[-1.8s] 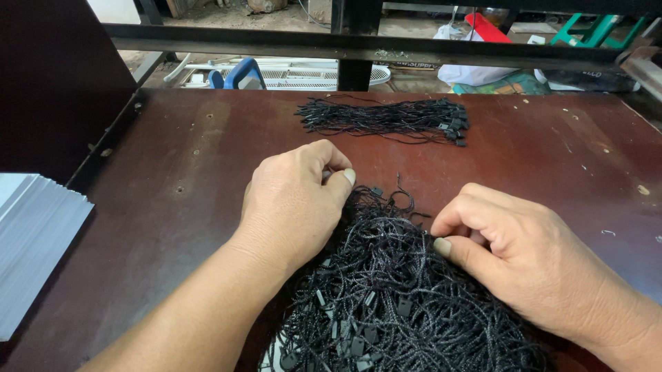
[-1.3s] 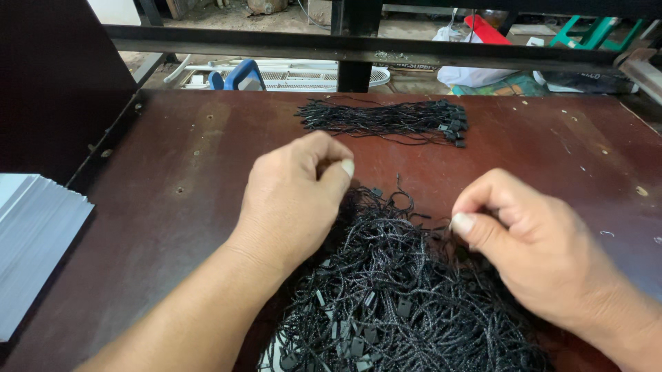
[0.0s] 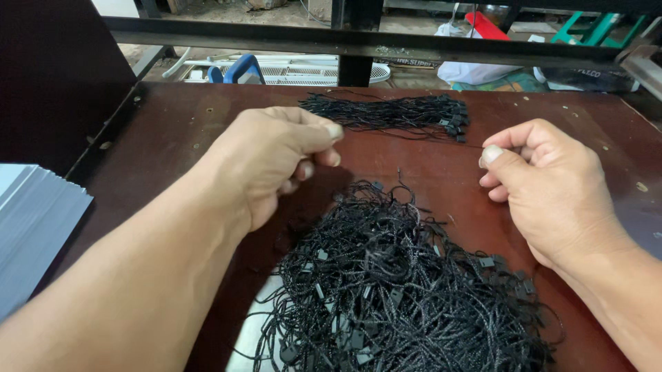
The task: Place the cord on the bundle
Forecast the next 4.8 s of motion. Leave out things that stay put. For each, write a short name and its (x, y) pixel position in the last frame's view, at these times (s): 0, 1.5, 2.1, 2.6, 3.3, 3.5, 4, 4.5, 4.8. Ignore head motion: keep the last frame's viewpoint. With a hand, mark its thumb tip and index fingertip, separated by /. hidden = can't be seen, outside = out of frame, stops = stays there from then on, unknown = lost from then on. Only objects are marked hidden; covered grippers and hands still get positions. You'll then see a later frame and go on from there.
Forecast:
black tag cord: (412, 139) (392, 114) hidden hidden hidden hidden hidden hidden hidden
black tag cord: hidden hidden hidden hidden hidden hidden (443, 209) (446, 194) (458, 176)
left hand: (340, 134)/(336, 135) (314, 109)/(311, 114) (346, 156)/(348, 152) (370, 182)/(364, 180) (366, 178)/(363, 179) (367, 179)/(363, 179) (396, 192)/(391, 188) (460, 214)/(454, 177) (442, 193)/(435, 208)
right hand: (489, 152)/(486, 152) (471, 119)/(464, 120) (441, 214)/(421, 198) (437, 217)/(429, 221) (440, 235)/(430, 226) (442, 236)/(434, 233) (460, 192)/(441, 185) (451, 169)/(465, 155) (470, 156)/(480, 151)

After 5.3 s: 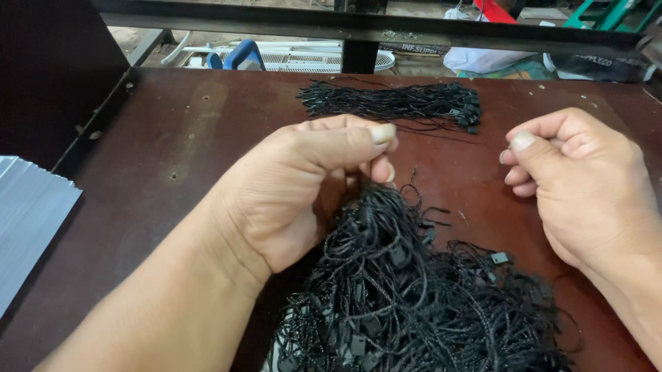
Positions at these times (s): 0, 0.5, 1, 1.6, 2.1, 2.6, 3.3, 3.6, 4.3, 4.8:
black tag cord: (451, 137) (428, 137) (404, 160) (404, 111) (402, 100) hidden hidden hidden hidden hidden
black tag cord: hidden hidden hidden hidden hidden hidden hidden (435, 217) (441, 184) (438, 133)
left hand: (391, 136)/(387, 139) (325, 140)/(328, 156) (304, 149)/(302, 162) (311, 109)/(312, 113) (316, 93)/(318, 94) (304, 98)/(303, 94) (371, 162)/(368, 168) (365, 157)/(367, 166) (384, 100)/(389, 126) (420, 156)/(411, 168)
right hand: (517, 132)/(512, 140) (535, 131)/(533, 132) (507, 162)/(507, 173) (501, 115)/(494, 123) (485, 99)/(481, 103) (506, 101)/(498, 93) (444, 230)/(425, 224) (443, 214)/(451, 226) (456, 165)/(444, 163) (468, 104)/(459, 101)

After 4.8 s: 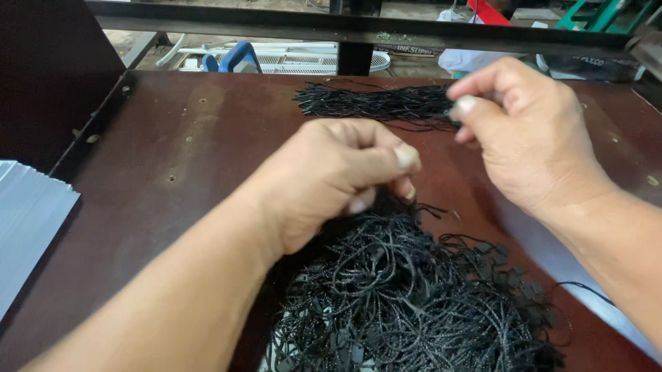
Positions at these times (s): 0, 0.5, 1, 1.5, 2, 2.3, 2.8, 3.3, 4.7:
black tag cord: (432, 134) (408, 117) (433, 126) (413, 110) (401, 95) (398, 100) hidden hidden hidden
left hand: (415, 157)/(407, 169) (315, 112)/(324, 110) (423, 131)/(407, 84) (324, 116)/(338, 127) (311, 88)/(313, 98) (301, 93)/(311, 96) (280, 106)/(294, 91) (411, 211)/(382, 199) (443, 156)/(427, 134)
right hand: (462, 106)/(453, 103) (508, 125)/(505, 112) (450, 124)/(445, 119) (499, 112)/(495, 113) (490, 99)/(488, 103) (481, 102)/(479, 104) (499, 102)/(492, 100) (459, 178)/(449, 176) (443, 169)/(437, 161)

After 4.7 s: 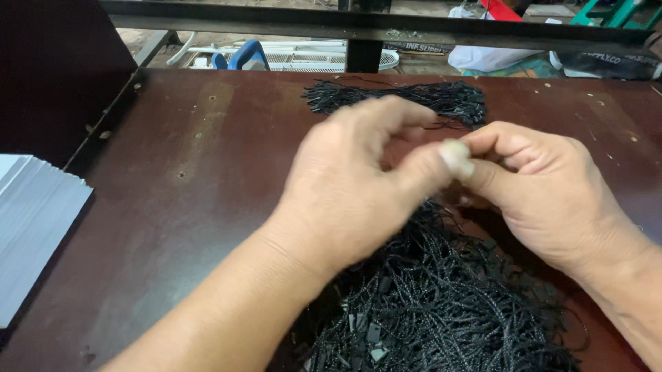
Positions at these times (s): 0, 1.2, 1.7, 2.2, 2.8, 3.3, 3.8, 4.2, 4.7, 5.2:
black tag cord: (453, 170) (412, 119) (409, 96) (405, 98) hidden hidden hidden hidden hidden hidden
black tag cord: hidden hidden hidden hidden hidden (450, 189) (458, 184) (450, 173) (400, 159) (429, 147)
left hand: (453, 152)/(436, 130) (316, 116)/(326, 129) (321, 95)/(326, 103) (322, 97)/(326, 94) (350, 137)/(350, 154) (377, 128)/(378, 130) (445, 174)/(442, 140) (448, 178)/(439, 172) (389, 142)/(392, 159) (408, 139)/(419, 138)
right hand: (452, 167)/(446, 159) (506, 124)/(505, 128) (498, 96)/(499, 96) (482, 96)/(484, 93) (464, 178)/(452, 166) (471, 186)/(466, 187) (452, 179)/(459, 166) (446, 153)/(452, 141) (470, 147)/(465, 135) (443, 165)/(436, 164)

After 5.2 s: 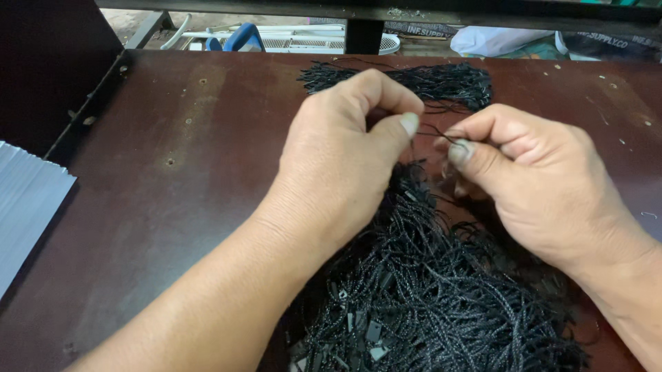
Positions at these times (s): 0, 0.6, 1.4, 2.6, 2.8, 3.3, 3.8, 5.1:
black tag cord: (432, 132) (448, 140) (467, 111) (413, 78) (410, 79) (410, 81) hidden hidden
left hand: (410, 123)/(422, 123) (433, 146)/(435, 157) (433, 126)/(420, 153) (315, 74)/(317, 84) (322, 78)/(322, 81) (323, 80)/(324, 79) (302, 74)/(306, 68) (389, 159)/(379, 163)
right hand: (448, 152)/(440, 151) (459, 130)/(469, 119) (498, 94)/(517, 87) (510, 84)/(511, 89) (497, 79)/(499, 81) (496, 82)/(494, 81) (521, 78)/(513, 75) (438, 192)/(449, 199)

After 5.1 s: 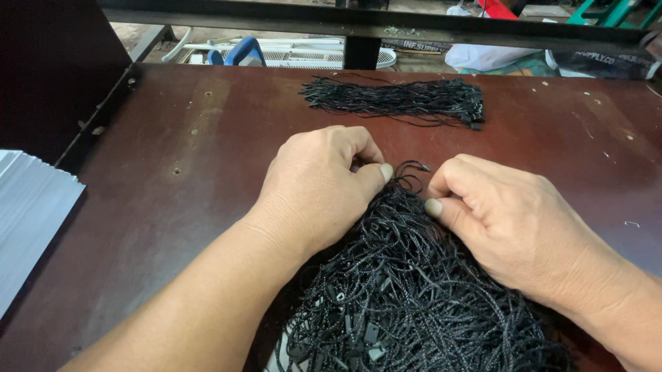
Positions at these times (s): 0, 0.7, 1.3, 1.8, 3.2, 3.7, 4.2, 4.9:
black tag cord: (420, 198) (442, 168) (439, 137) (414, 121) (409, 92) (408, 97) hidden hidden
left hand: (386, 170)/(377, 174) (443, 186)/(425, 171) (422, 152)/(415, 174) (344, 104)/(339, 125) (321, 96)/(325, 100) (318, 101)/(323, 96) (322, 129)/(328, 137) (367, 164)/(367, 174)
right hand: (433, 202)/(443, 208) (465, 161)/(456, 153) (476, 142)/(469, 126) (497, 139)/(485, 134) (503, 95)/(494, 97) (496, 97)/(486, 96) (495, 135)/(485, 127) (433, 212)/(427, 213)

